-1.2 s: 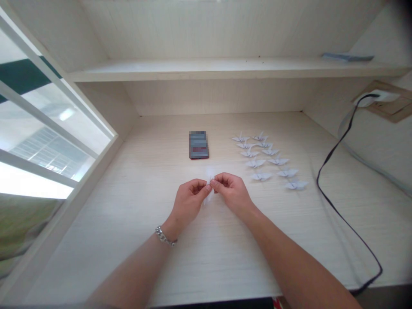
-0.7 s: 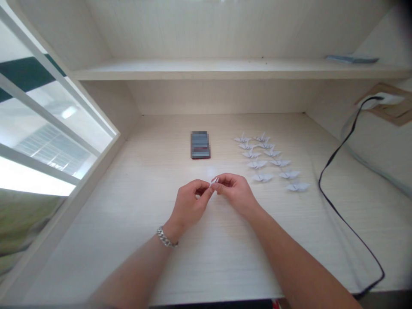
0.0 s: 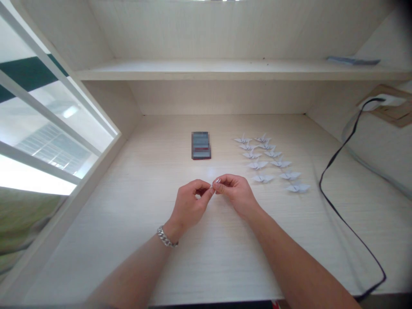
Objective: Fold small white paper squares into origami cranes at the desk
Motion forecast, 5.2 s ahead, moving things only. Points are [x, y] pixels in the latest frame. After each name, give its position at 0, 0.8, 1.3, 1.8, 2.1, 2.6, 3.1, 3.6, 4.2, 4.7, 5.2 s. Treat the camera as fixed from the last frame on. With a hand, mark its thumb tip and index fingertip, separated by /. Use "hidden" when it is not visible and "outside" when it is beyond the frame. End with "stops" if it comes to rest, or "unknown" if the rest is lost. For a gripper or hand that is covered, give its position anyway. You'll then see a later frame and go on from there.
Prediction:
left hand: [215, 189]/[214, 192] [214, 190]/[214, 193] [215, 191]/[214, 194] [215, 193]/[215, 195] [216, 192]/[214, 196] [217, 192]/[216, 196] [216, 192]/[215, 196] [218, 191]/[215, 196] [217, 191]/[216, 195] [216, 191]/[215, 189] [207, 182]/[205, 183]
right hand: [214, 186]/[215, 186] [216, 184]/[215, 184] [216, 184]/[216, 183] [216, 185]/[217, 185] [221, 178]/[219, 181] [215, 185]/[216, 187] [215, 189]/[214, 189] [216, 181]/[213, 187] [214, 187]/[215, 191] [213, 185]/[215, 189] [216, 182]/[216, 184]

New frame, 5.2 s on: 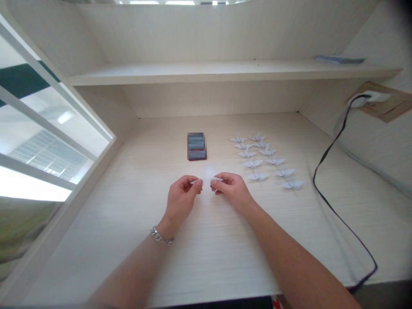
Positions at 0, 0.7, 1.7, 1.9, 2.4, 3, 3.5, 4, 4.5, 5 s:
partly folded white paper crane: [206, 183] [205, 188] [203, 188] [204, 191] [207, 188] [206, 185] [208, 189] stops
left hand: [202, 182]/[201, 184] [205, 186]/[204, 187] [201, 183]/[201, 186] [199, 181]/[201, 185] [206, 188]/[203, 184] [207, 189]/[204, 185] stops
right hand: [211, 182]/[211, 184] [208, 186]/[207, 189] [204, 188]/[205, 189] [203, 189]/[205, 191] [207, 185]/[209, 180] [206, 188]/[209, 183] [209, 192]/[209, 186] [210, 192]/[210, 187] [209, 189]/[210, 185] [209, 189]/[207, 187]

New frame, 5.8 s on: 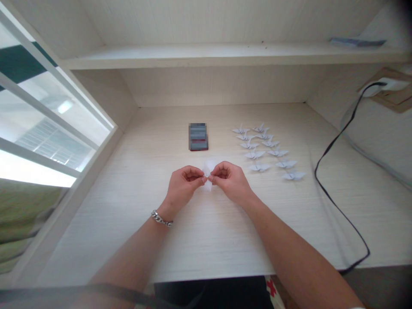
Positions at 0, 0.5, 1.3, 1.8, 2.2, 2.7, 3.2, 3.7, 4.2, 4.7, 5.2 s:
left hand: [208, 181]/[203, 176] [208, 179]/[202, 175] [208, 178]/[201, 174] [208, 177]/[202, 172] [208, 176]/[201, 168] [202, 173]/[197, 165] [205, 176]/[201, 167] [209, 179]/[206, 176] [206, 180]/[206, 176] [206, 180]/[208, 177] [207, 179]/[204, 176]
right hand: [209, 178]/[214, 175] [208, 176]/[213, 173] [209, 177]/[213, 170] [210, 173]/[214, 167] [208, 176]/[212, 169] [205, 180]/[208, 170] [209, 179]/[206, 171] [209, 177]/[209, 177] stops

